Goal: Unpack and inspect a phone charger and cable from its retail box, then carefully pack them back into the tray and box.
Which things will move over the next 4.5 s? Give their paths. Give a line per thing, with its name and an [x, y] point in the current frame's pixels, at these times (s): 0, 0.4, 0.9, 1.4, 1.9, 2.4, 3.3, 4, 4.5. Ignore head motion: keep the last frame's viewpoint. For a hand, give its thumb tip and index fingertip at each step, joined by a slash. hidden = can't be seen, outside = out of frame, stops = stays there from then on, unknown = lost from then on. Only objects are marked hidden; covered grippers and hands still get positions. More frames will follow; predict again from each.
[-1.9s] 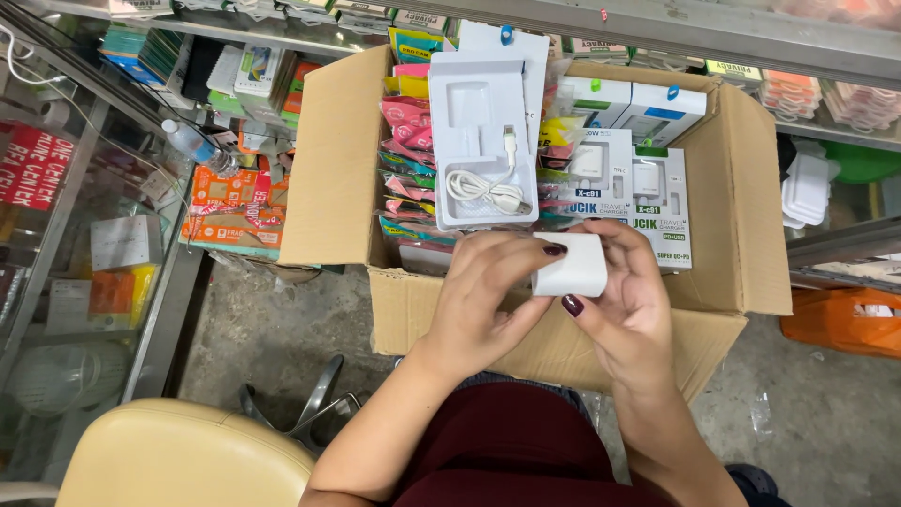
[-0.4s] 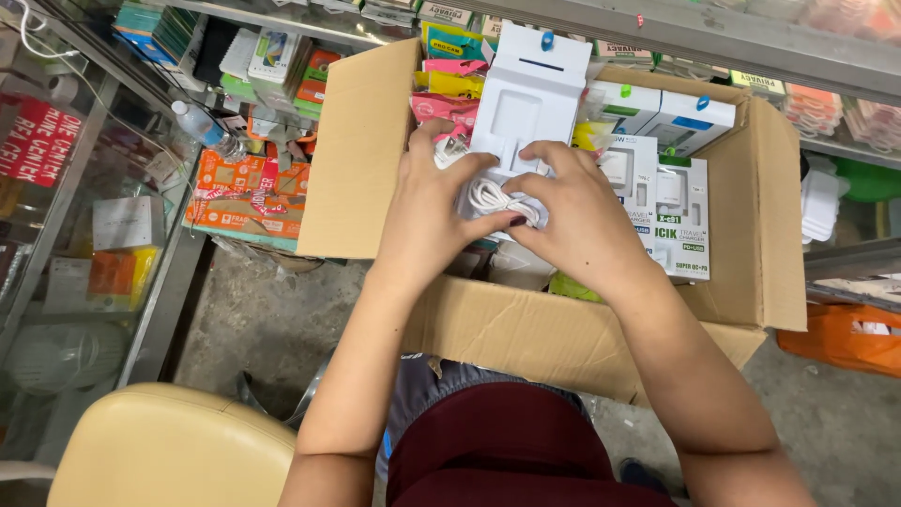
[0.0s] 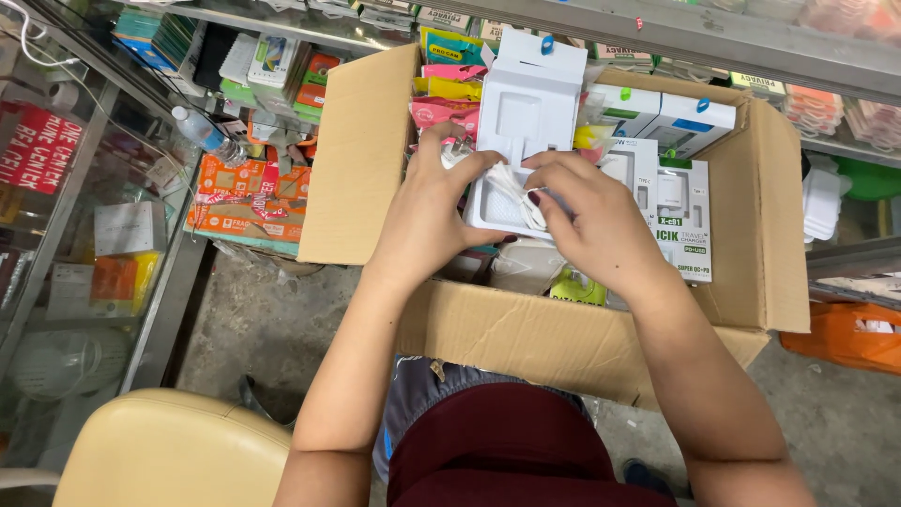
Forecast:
white charger plug: [455, 155] [453, 155] [454, 160] [519, 305] [593, 330] [591, 309] [569, 298] [560, 298] [560, 275]
coiled white USB cable: [517, 194] [610, 132] [679, 157] [650, 286] [663, 306] [655, 293] [659, 279] [672, 286] [700, 287]
white plastic insert tray: [520, 151] [523, 153] [528, 152] [564, 158] stops
left hand: [501, 238]/[497, 158] [497, 236]/[492, 161] [511, 247]/[496, 148] [566, 314]/[563, 300] [627, 346]/[649, 321] [635, 317]/[641, 286] [603, 301]/[605, 273] [597, 298]/[585, 269] [537, 269]/[538, 226]
right hand: [541, 200]/[536, 187] [621, 145]/[618, 130] [730, 177]/[699, 166] [660, 325]/[656, 258] [653, 346]/[648, 279] [654, 340]/[640, 272] [670, 326]/[689, 306] [638, 309]/[634, 272] [678, 292]/[674, 249]

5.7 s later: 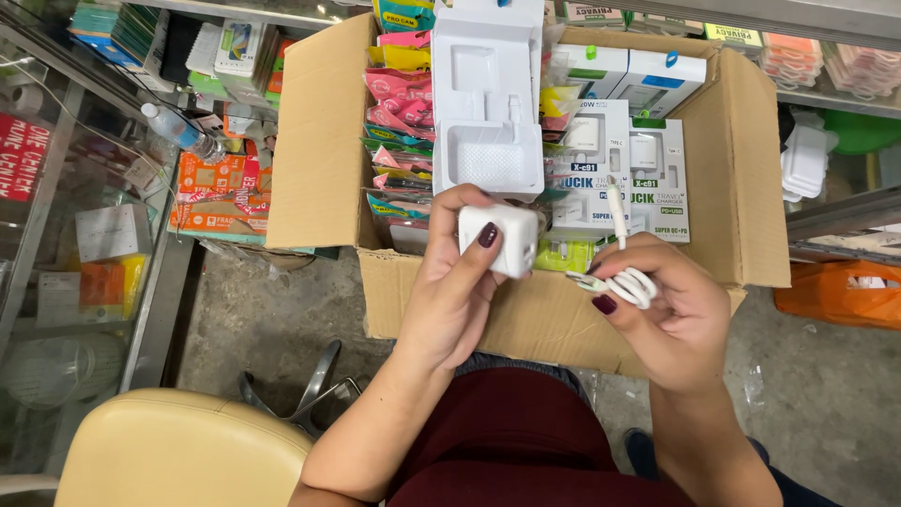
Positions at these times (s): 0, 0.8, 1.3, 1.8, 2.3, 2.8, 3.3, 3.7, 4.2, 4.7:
white charger plug: [498, 239] [504, 259] [508, 248] [515, 266] [519, 223] [556, 213] [532, 263] [525, 278] [519, 300] [316, 144]
coiled white USB cable: [625, 283] [590, 282] [581, 276] [588, 300] [586, 247] [594, 273] [597, 268] [593, 304] [570, 300] [684, 185]
left hand: [491, 233]/[482, 204] [514, 275]/[483, 244] [536, 281]/[510, 207] [491, 214]/[489, 191] [443, 188]/[485, 161] [502, 220]/[474, 157] [550, 297]/[520, 247] [550, 303]/[515, 257] [529, 340]/[532, 279] [321, 155]/[340, 140]
right hand: [603, 299]/[608, 270] [569, 289]/[563, 272] [556, 287]/[555, 263] [562, 306]/[562, 276] [571, 253]/[569, 228] [600, 256]/[577, 240] [571, 275]/[601, 227] [561, 309]/[569, 274] [560, 328]/[553, 295] [668, 189]/[709, 159]

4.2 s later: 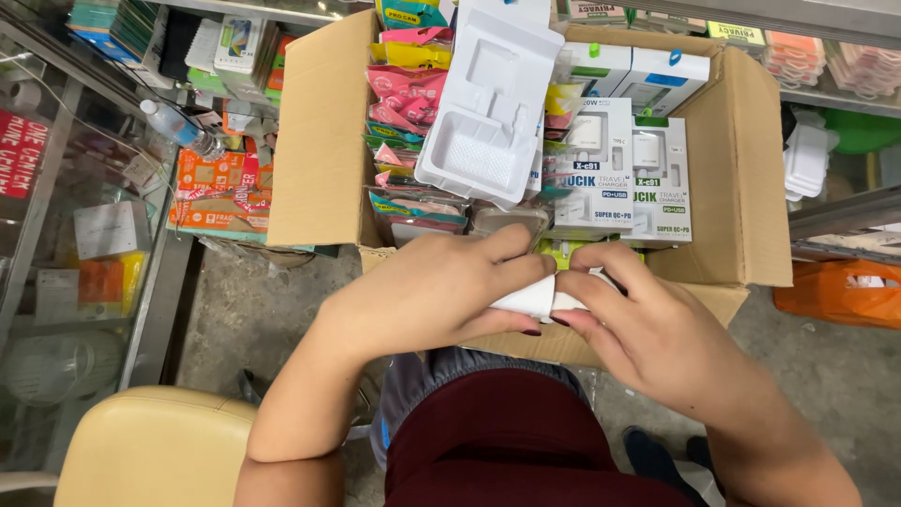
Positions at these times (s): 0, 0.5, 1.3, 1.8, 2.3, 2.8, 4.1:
white charger plug: [527, 297] [324, 138] [388, 154] [412, 157] [408, 161] [409, 187] [484, 299]
coiled white USB cable: [577, 297] [695, 182] [501, 130] [485, 142] [478, 147] [481, 168] [556, 312]
white plastic insert tray: [490, 111] [490, 111] [496, 109] [501, 100] [489, 95] [489, 116] [560, 246]
left hand: [536, 337]/[540, 276] [330, 149]/[349, 134] [425, 146]/[401, 150] [448, 158]/[439, 115] [438, 167]/[432, 106] [436, 189]/[428, 121] [522, 325]/[527, 272]
right hand: [567, 325]/[560, 293] [679, 186]/[721, 157] [526, 147]/[565, 135] [510, 163]/[534, 150] [524, 177]/[521, 153] [542, 189]/[572, 133] [596, 260]/[595, 233]

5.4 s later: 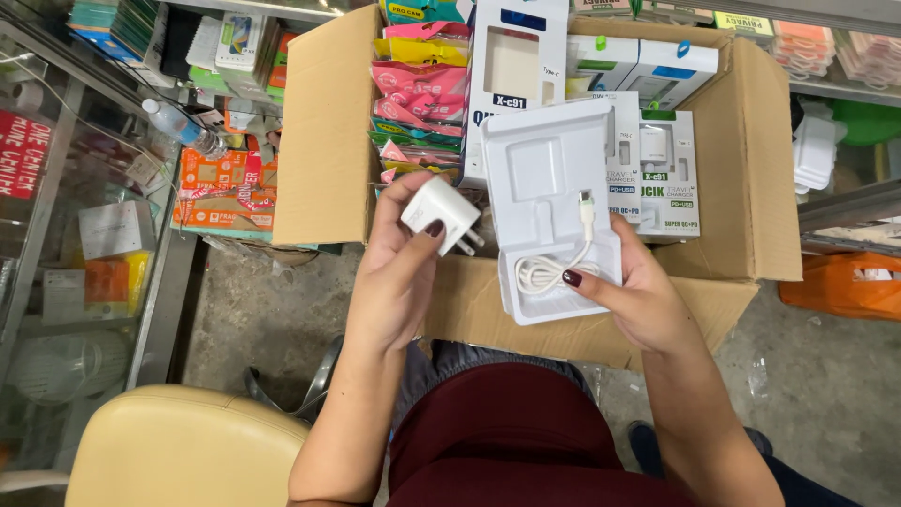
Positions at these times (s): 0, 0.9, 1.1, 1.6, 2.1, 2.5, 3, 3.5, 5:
white charger plug: [439, 214] [497, 201] [503, 198] [500, 202] [503, 201] [510, 201] [663, 161] [698, 160] [681, 154]
coiled white USB cable: [552, 273] [519, 294] [518, 292] [519, 297] [517, 300] [521, 299] [642, 265] [666, 262] [656, 258]
white plastic insert tray: [553, 211] [518, 235] [519, 232] [517, 232] [516, 237] [521, 239] [663, 209] [689, 206] [674, 202]
white and blue charger retail box: [517, 82] [517, 82] [517, 82] [517, 82] [517, 82] [517, 82] [517, 82] [538, 81] [473, 90]
left hand: [439, 232]/[427, 175] [505, 220]/[489, 183] [513, 219]/[493, 169] [514, 222]/[481, 172] [507, 218]/[477, 178] [510, 217]/[496, 189] [566, 195]/[556, 123] [578, 163]/[575, 59] [553, 166]/[558, 146]
right hand: [576, 279]/[581, 212] [540, 298]/[548, 227] [541, 298]/[547, 226] [541, 302]/[547, 224] [541, 306]/[546, 233] [543, 305]/[551, 236] [695, 251]/[677, 221] [725, 254]/[706, 219] [734, 243]/[703, 208]

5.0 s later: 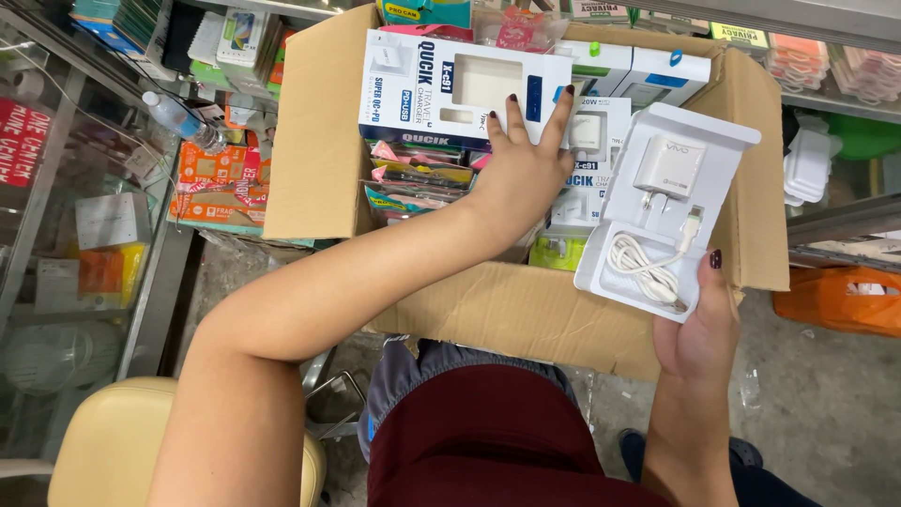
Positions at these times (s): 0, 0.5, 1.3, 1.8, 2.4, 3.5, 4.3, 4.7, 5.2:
white charger plug: [669, 163] [653, 165] [651, 154] [628, 156] [647, 156] [759, 154] [713, 157] [699, 152] [766, 88]
coiled white USB cable: [642, 266] [631, 267] [596, 241] [589, 247] [594, 244] [643, 194] [623, 188] [612, 188] [687, 144]
white plastic insert tray: [662, 211] [649, 212] [633, 197] [616, 199] [633, 198] [712, 179] [680, 178] [669, 175] [728, 128]
white and blue charger retail box: [465, 93] [446, 91] [421, 96] [468, 119] [471, 119] [489, 67] [444, 130] [431, 119] [479, 133]
left hand: [544, 171]/[549, 151] [526, 187]/[526, 171] [449, 201]/[475, 159] [449, 223]/[440, 215] [462, 224]/[469, 177] [432, 165]/[471, 87] [535, 224]/[592, 125] [461, 178]/[442, 43] [453, 212]/[441, 25]
right hand: [718, 254]/[691, 217] [702, 253]/[674, 221] [654, 252]/[646, 215] [643, 250]/[629, 213] [646, 256]/[644, 213] [681, 239]/[702, 177] [658, 218]/[670, 177] [653, 213]/[660, 175] [770, 184]/[744, 123]

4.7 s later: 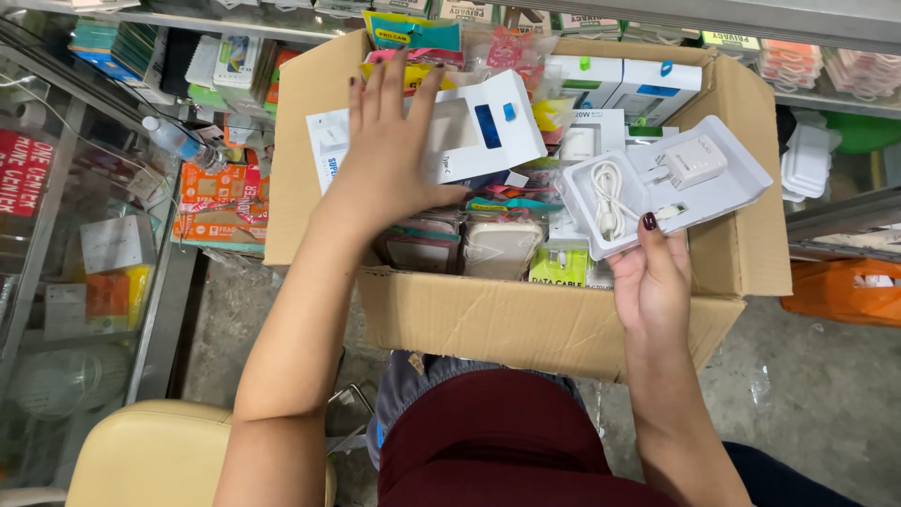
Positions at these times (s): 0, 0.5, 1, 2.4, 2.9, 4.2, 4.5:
white charger plug: [693, 161] [755, 100] [764, 88] [752, 173] [680, 203] [553, 220] hidden
coiled white USB cable: [608, 199] [681, 156] [649, 165] hidden [525, 209] hidden hidden
white plastic insert tray: [664, 184] [720, 140] [732, 132] [719, 190] [651, 212] [527, 233] hidden
white and blue charger retail box: [427, 139] [475, 155] [491, 204] [489, 216] [485, 224] [548, 229] [584, 240]
left hand: [459, 194]/[435, 66] [452, 232]/[434, 52] [472, 295]/[461, 100] [492, 306]/[457, 141] [487, 308]/[463, 152] [543, 321]/[523, 159] [520, 277]/[561, 202]
right hand: [650, 222]/[655, 184] [763, 194]/[736, 133] [738, 209]/[714, 135] [627, 269]/[654, 225] [678, 303]/[665, 217] [746, 353]/[652, 262] [673, 319]/[746, 192]

